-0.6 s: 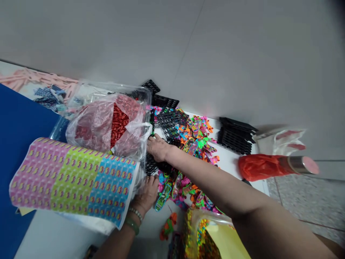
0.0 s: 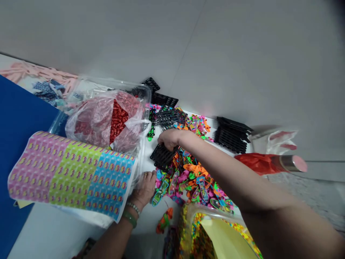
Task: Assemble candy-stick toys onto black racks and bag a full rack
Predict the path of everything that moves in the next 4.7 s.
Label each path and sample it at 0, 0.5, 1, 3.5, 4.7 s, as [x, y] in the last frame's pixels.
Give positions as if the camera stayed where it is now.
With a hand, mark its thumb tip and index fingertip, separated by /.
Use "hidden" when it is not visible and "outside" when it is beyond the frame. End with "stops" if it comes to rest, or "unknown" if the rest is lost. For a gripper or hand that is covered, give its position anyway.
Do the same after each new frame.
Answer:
bunch of black plastic racks: [163, 154] [166, 160] [170, 169] [232, 138] [232, 138]
pile of colorful plastic toys: [191, 175] [191, 175] [191, 175] [184, 170] [170, 171]
left hand: [154, 180]/[155, 172] [153, 180]/[156, 172] [153, 181]/[156, 176] [151, 176]/[151, 164] [149, 178]/[150, 166]
right hand: [168, 147]/[161, 146] [172, 158]/[164, 154] [178, 168]/[170, 164] [188, 143]/[188, 142] [187, 188]/[190, 189]

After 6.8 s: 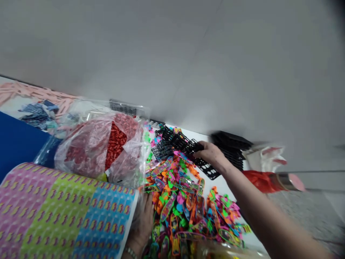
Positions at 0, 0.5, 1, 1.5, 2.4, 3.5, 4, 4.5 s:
bunch of black plastic racks: [190, 150] [195, 163] [193, 161] [189, 157] [200, 174] [229, 160] [229, 158] [228, 155]
right hand: [193, 154]/[194, 150] [200, 167]/[202, 166] [196, 154]/[196, 154] [190, 150]/[191, 149] [205, 180]/[198, 173] [238, 158]/[235, 156] unknown

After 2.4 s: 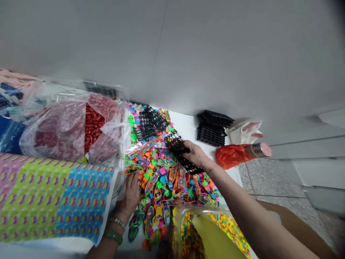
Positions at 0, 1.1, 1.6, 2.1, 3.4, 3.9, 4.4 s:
bunch of black plastic racks: [182, 152] [212, 138] [212, 135] [212, 133] [210, 124] stops
clear plastic tub holding a bag of red pieces: [73, 133] [73, 133] [73, 133] [73, 133] [73, 133] [79, 138] [79, 136]
right hand: [185, 156]/[179, 150] [216, 133]/[214, 133] unknown

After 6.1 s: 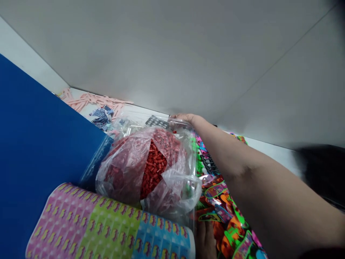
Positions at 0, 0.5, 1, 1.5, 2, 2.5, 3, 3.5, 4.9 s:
black plastic rack: [159, 122] [167, 106] [189, 120] [208, 133] [241, 143] [259, 148] [336, 163] outside outside
bunch of black plastic racks: [209, 163] [209, 163] [209, 163] [209, 163] [209, 163] [234, 156] [269, 167] [326, 180] outside
left hand: [211, 237]/[209, 220] [210, 235]/[208, 220] [207, 235]/[209, 221] [209, 236]/[211, 222] [206, 233]/[209, 218] [207, 230]/[209, 217] stops
right hand: [171, 127]/[168, 125] [178, 119]/[174, 116] unknown

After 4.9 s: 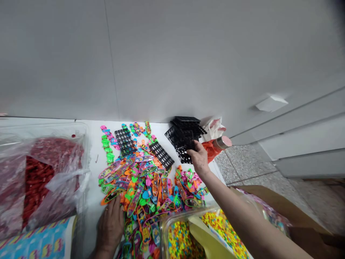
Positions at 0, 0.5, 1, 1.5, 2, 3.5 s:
bunch of black plastic racks: [183, 140] [185, 133] [187, 125] stops
black plastic rack: [162, 155] [162, 155] [162, 155] [163, 156] [125, 141] [191, 130]
black plastic rack: [125, 142] [125, 142] [125, 142] [125, 142] [126, 145] [192, 132]

